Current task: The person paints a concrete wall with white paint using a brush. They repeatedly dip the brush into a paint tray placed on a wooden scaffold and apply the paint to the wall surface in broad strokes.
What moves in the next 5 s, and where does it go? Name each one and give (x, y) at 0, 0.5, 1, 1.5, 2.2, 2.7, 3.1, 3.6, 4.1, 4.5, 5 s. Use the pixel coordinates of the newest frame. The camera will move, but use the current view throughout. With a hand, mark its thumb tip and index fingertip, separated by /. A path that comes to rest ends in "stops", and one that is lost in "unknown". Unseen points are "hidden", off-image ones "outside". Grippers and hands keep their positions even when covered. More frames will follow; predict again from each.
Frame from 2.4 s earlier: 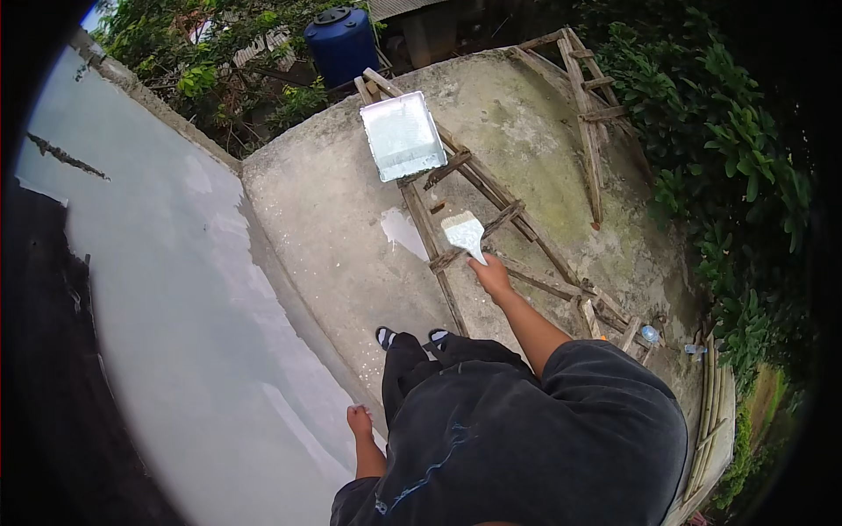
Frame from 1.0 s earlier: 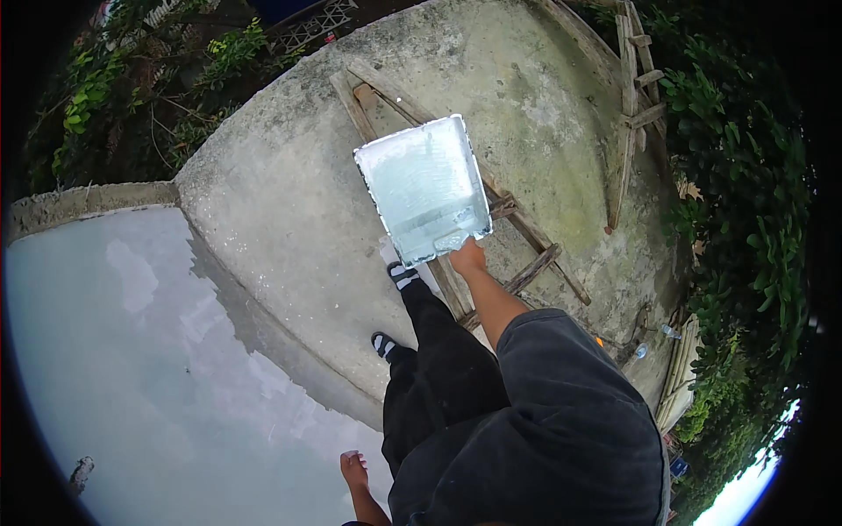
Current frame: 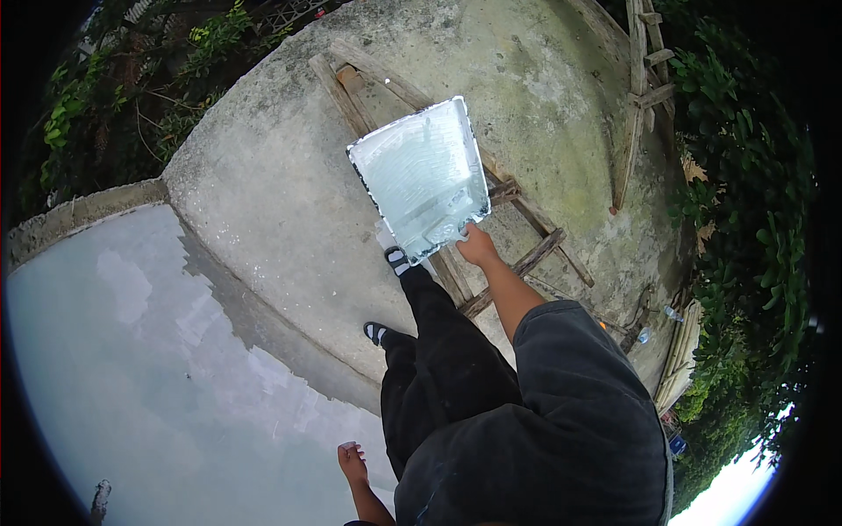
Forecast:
wide white paint brush: (446, 234) (437, 239) (441, 229) (446, 211) (261, 442) outside outside outside outside outside outside
left hand: (352, 445)/(354, 445) (352, 444)/(354, 445) (358, 445)/(360, 445) (357, 445)/(360, 442) (438, 451)/(439, 448) (461, 440)/(462, 436) (498, 427)/(501, 421) (511, 418)/(513, 412) (535, 422)/(536, 416) (554, 407)/(551, 404) (552, 490)/(550, 488)
right hand: (459, 243)/(465, 234) (450, 247)/(457, 238) (447, 240)/(456, 233) (458, 230)/(466, 221) (315, 448)/(304, 437) outside outside outside outside outside outside

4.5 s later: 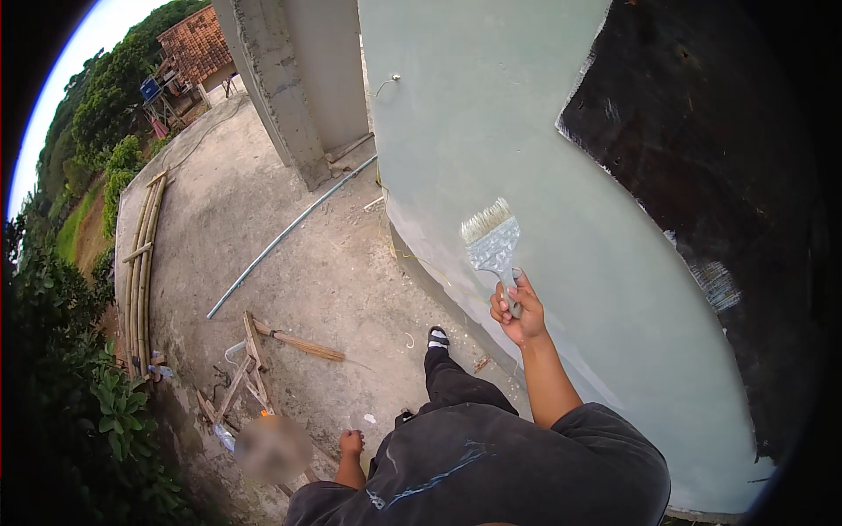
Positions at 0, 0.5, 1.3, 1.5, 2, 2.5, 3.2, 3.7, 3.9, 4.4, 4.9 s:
wide white paint brush: (495, 249) (411, 162) (451, 212) (474, 250) (483, 301) (496, 289) (501, 288) (503, 285) (509, 275) (505, 280) (507, 286)
left hand: (356, 430)/(359, 431) (326, 278)/(331, 281) (393, 99)/(385, 101) (392, 94)/(380, 104) (388, 89)/(380, 100) (386, 87)/(377, 99) stops
right hand: (511, 289)/(507, 276) (434, 192)/(430, 183) (440, 241)/(444, 236) (440, 275)/(447, 272) (455, 321)/(455, 316) (480, 312)/(475, 310) (489, 309)/(482, 309) (489, 304)/(483, 303) (494, 297)/(488, 296) (490, 302)/(485, 301) (491, 304)/(487, 303)

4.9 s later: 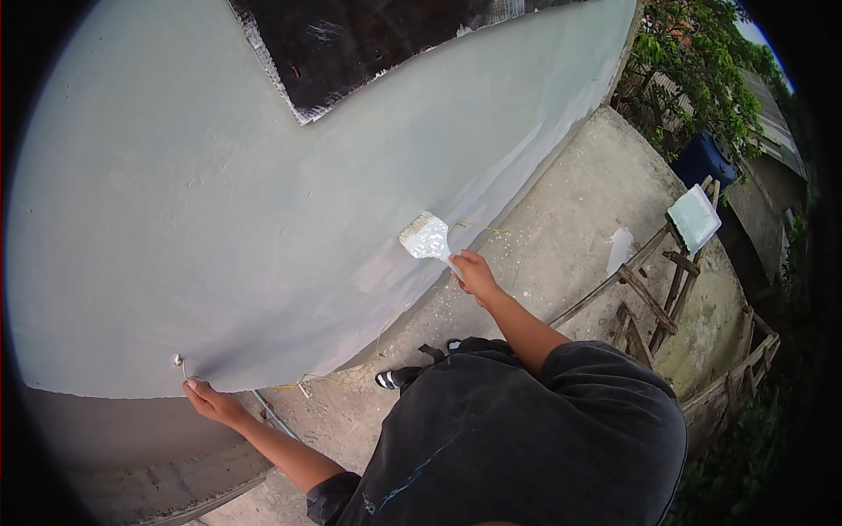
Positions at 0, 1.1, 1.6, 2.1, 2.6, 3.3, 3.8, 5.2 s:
wide white paint brush: (430, 239) (411, 243) (414, 248) (417, 253) (418, 261) (413, 249) (433, 239) (419, 257)
right hand: (451, 258)/(449, 262) (435, 260)/(435, 266) (435, 268)/(437, 274) (438, 274)/(438, 278) (436, 278)/(437, 282) (436, 270)/(436, 272) (452, 260)/(453, 264) (438, 273)/(437, 275)

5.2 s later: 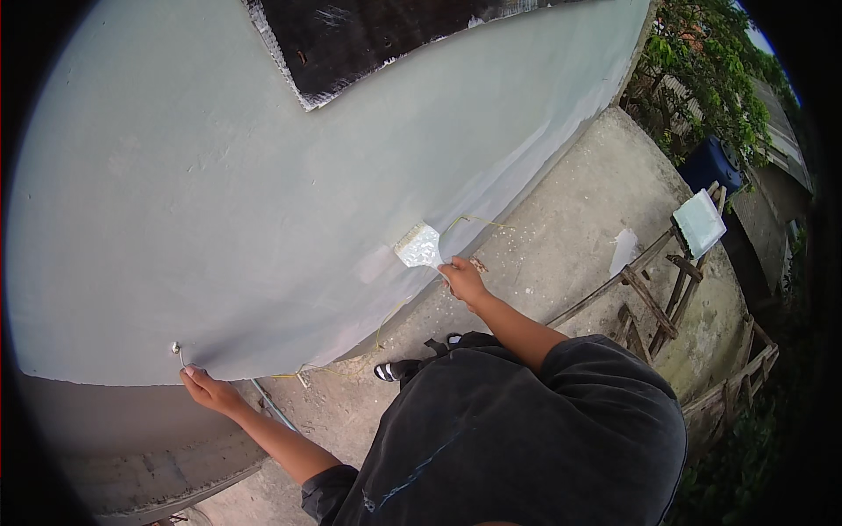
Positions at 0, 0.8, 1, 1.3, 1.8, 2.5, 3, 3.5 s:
wide white paint brush: (422, 250) (413, 259) (404, 251) (411, 255) (407, 252) (414, 253) stops

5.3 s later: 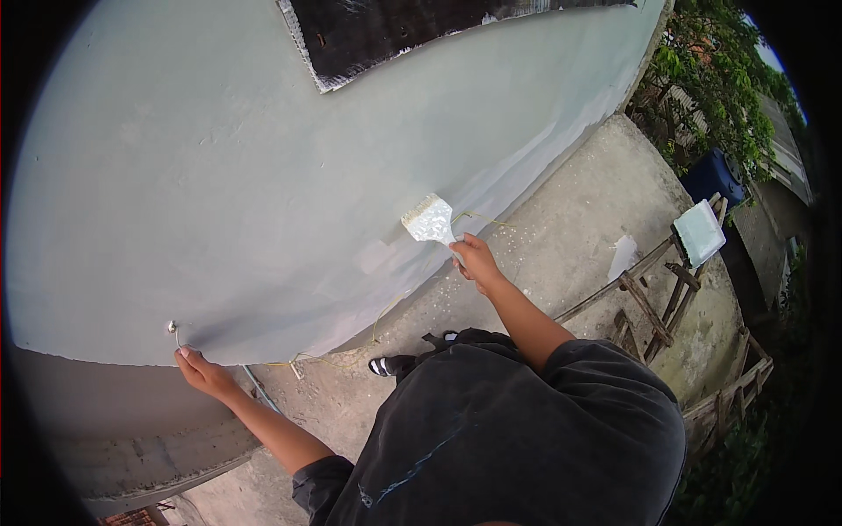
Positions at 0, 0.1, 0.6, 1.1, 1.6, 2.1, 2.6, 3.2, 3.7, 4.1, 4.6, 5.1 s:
wide white paint brush: (433, 222) (424, 205) (423, 207) (414, 213) (413, 212) (418, 214) (414, 226) (413, 254) (405, 251) (405, 256) (396, 241) (391, 241)
right hand: (450, 244)/(452, 246) (445, 230)/(445, 231) (444, 231)/(443, 233) (439, 236)/(438, 238) (440, 235)/(439, 237) (443, 242)/(442, 243) (437, 251)/(439, 254) (432, 272)/(435, 273) (423, 271)/(424, 273) (422, 278)/(423, 279) (414, 266)/(413, 266) (411, 265)/(410, 267)

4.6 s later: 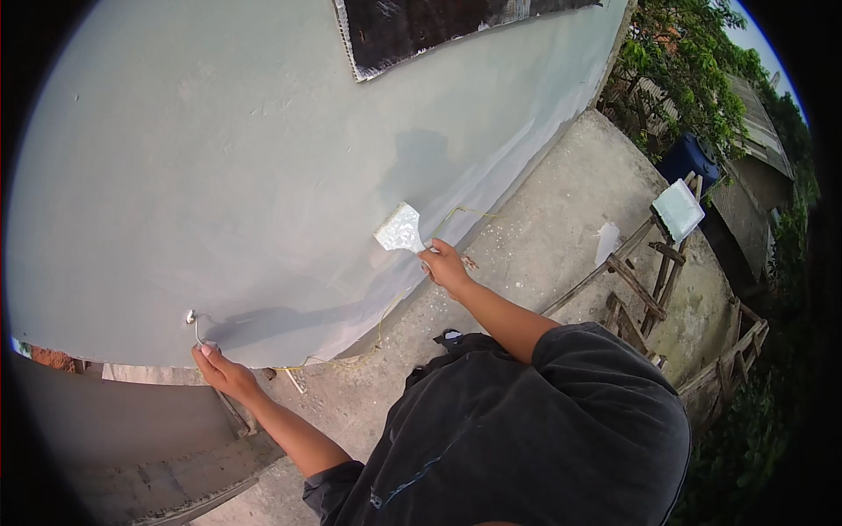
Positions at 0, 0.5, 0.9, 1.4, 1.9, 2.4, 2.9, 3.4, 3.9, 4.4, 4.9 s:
wide white paint brush: (403, 231) (399, 230) (395, 191) (407, 187) (421, 230) (422, 222) (433, 166) (445, 144) (443, 202) (419, 229) (395, 217)
right hand: (421, 254)/(420, 254) (420, 251)/(418, 253) (419, 216)/(418, 222) (433, 208)/(431, 218) (439, 243)/(439, 252) (441, 235)/(440, 243) (457, 187)/(452, 197) (469, 169)/(461, 177) (460, 217)/(459, 229) (438, 244)/(434, 252) (417, 241)/(412, 251)

